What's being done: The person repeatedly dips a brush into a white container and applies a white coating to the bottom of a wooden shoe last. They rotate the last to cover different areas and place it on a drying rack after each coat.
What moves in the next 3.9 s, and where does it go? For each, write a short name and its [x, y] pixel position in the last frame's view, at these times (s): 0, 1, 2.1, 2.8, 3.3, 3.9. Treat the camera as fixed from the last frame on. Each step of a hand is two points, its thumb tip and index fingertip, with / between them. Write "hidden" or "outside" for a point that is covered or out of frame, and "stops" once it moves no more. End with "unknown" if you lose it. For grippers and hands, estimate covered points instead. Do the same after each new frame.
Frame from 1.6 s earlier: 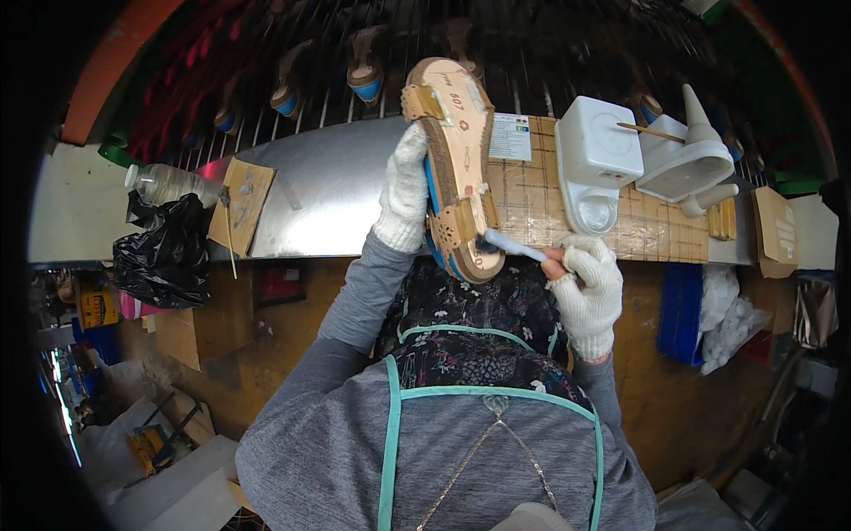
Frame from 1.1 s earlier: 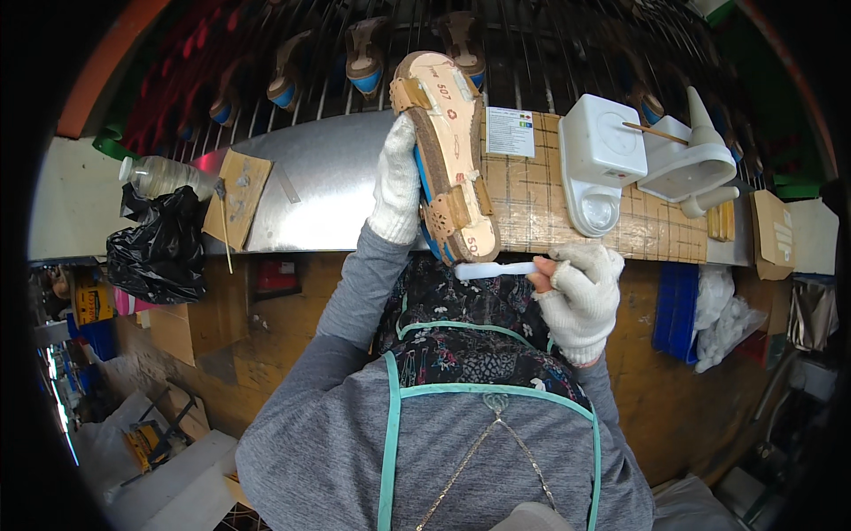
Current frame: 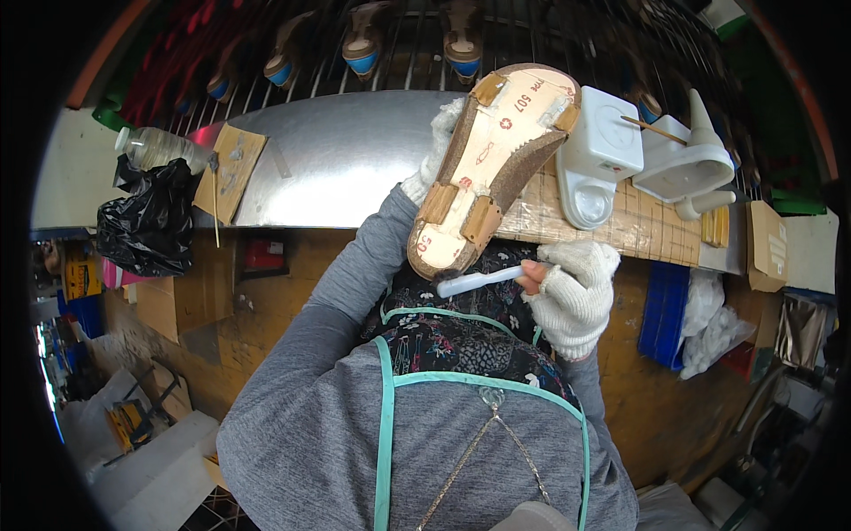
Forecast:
white glue brush: [481, 280] [485, 220] [557, 214] [549, 217] [538, 181] [525, 174]
tan sandal on blue last: [489, 166] [464, 143] [493, 81] [542, 50] stops
left hand: [453, 102]/[502, 109] [424, 119]/[466, 98] [474, 57]/[512, 77] [507, 48]/[535, 72] [453, 75]/[502, 93] [443, 75]/[487, 87]
right hand: [518, 278]/[529, 267] [528, 249]/[532, 238] [552, 234]/[537, 220] [543, 234]/[526, 228] [536, 203]/[520, 200] [538, 198]/[513, 195]

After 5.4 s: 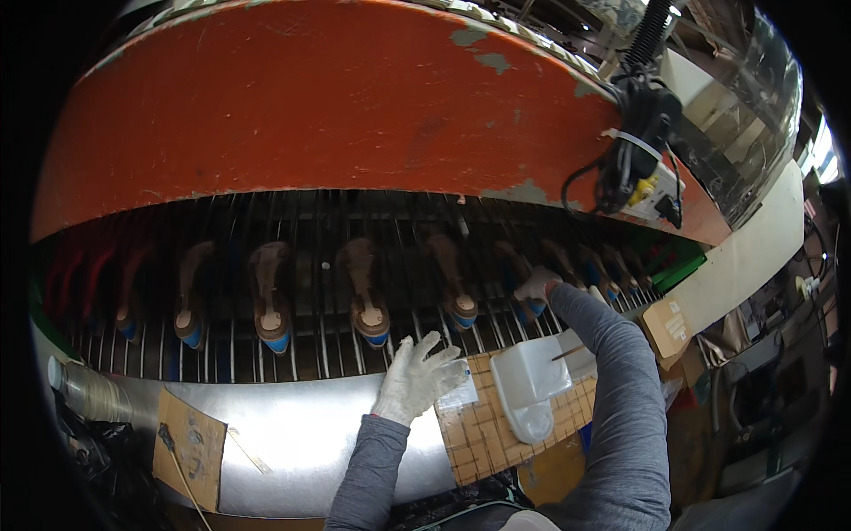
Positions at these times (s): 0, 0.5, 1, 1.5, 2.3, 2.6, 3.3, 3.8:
white glue brush: hidden [534, 288] [551, 425] [539, 419] [541, 426] [549, 425] [497, 408] [500, 432]
tan sandal on blue last: [521, 281] [485, 343] [375, 498] [363, 494] [427, 472] [472, 447] [450, 452] [451, 449]
left hand: [402, 335]/[440, 336] [426, 377]/[458, 351] [351, 528]/[353, 458] [424, 529]/[349, 473] [420, 467]/[407, 411] [462, 433]/[439, 382] [441, 453]/[401, 400] [427, 452]/[403, 390]
right hand: [516, 298]/[530, 281] [531, 349]/[535, 333] [569, 439]/[572, 438] [556, 428]/[559, 427] [556, 436]/[557, 435] [569, 437]/[582, 426] [526, 422]/[536, 413] [530, 434]/[536, 422]

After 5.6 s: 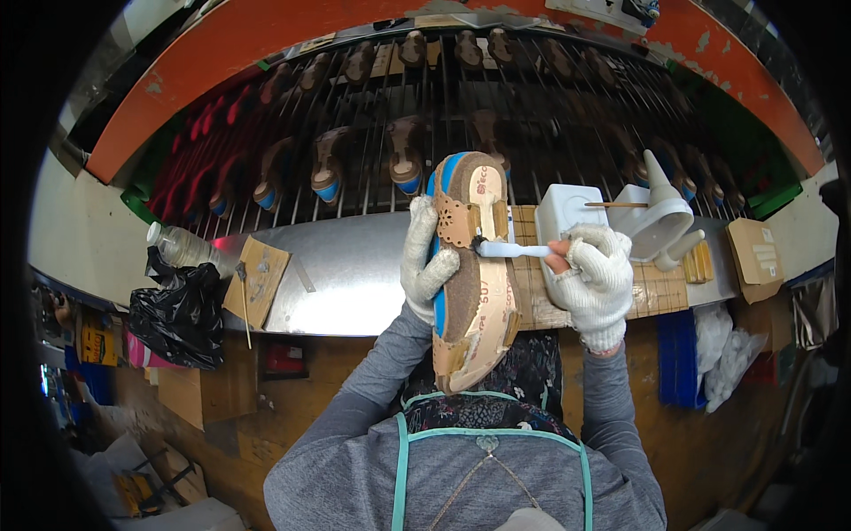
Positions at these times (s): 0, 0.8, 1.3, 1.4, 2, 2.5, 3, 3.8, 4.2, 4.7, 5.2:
white glue brush: [513, 250] [504, 263] [504, 251] [504, 263] [500, 304] [521, 264] [503, 291] [508, 316] [508, 285] [494, 313] [487, 329]
tan sandal on blue last: [472, 272] [462, 260] [464, 260] [464, 260] [470, 249] [469, 251] [464, 254] [461, 242] stops
left hand: [462, 262]/[438, 216] [444, 251]/[413, 195] [457, 250]/[427, 205] [457, 247]/[420, 195] [461, 240]/[450, 217] [478, 244]/[455, 216] [475, 246]/[453, 216] [465, 227]/[443, 199] [474, 230]/[447, 198] [470, 226]/[437, 190] [469, 234]/[447, 186]
right hand: [547, 260]/[556, 249] [533, 287]/[540, 277] [538, 270]/[546, 257] [534, 280]/[544, 268] [527, 317]/[537, 303] [545, 292]/[552, 284] [526, 316]/[535, 313] [530, 331]/[535, 324] [536, 309]/[545, 301] [523, 329]/[537, 313] [519, 334]/[533, 318]

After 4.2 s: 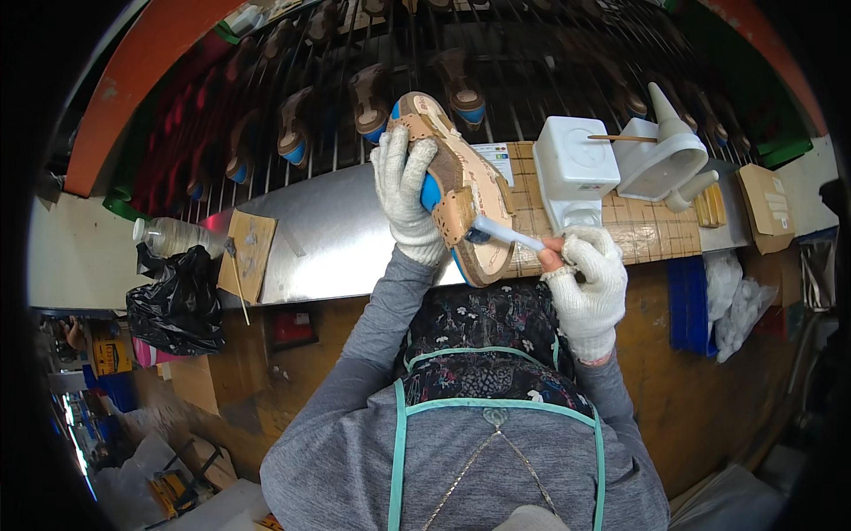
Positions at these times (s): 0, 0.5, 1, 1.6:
white glue brush: [508, 235] [494, 268] [488, 286] [500, 269]
left hand: [467, 176]/[432, 144] [461, 172]/[420, 136] [460, 180]/[431, 130] [441, 187]/[440, 130]
right hand: [541, 260]/[551, 251] [527, 283]/[542, 266] [524, 289]/[538, 272] [530, 286]/[545, 274]

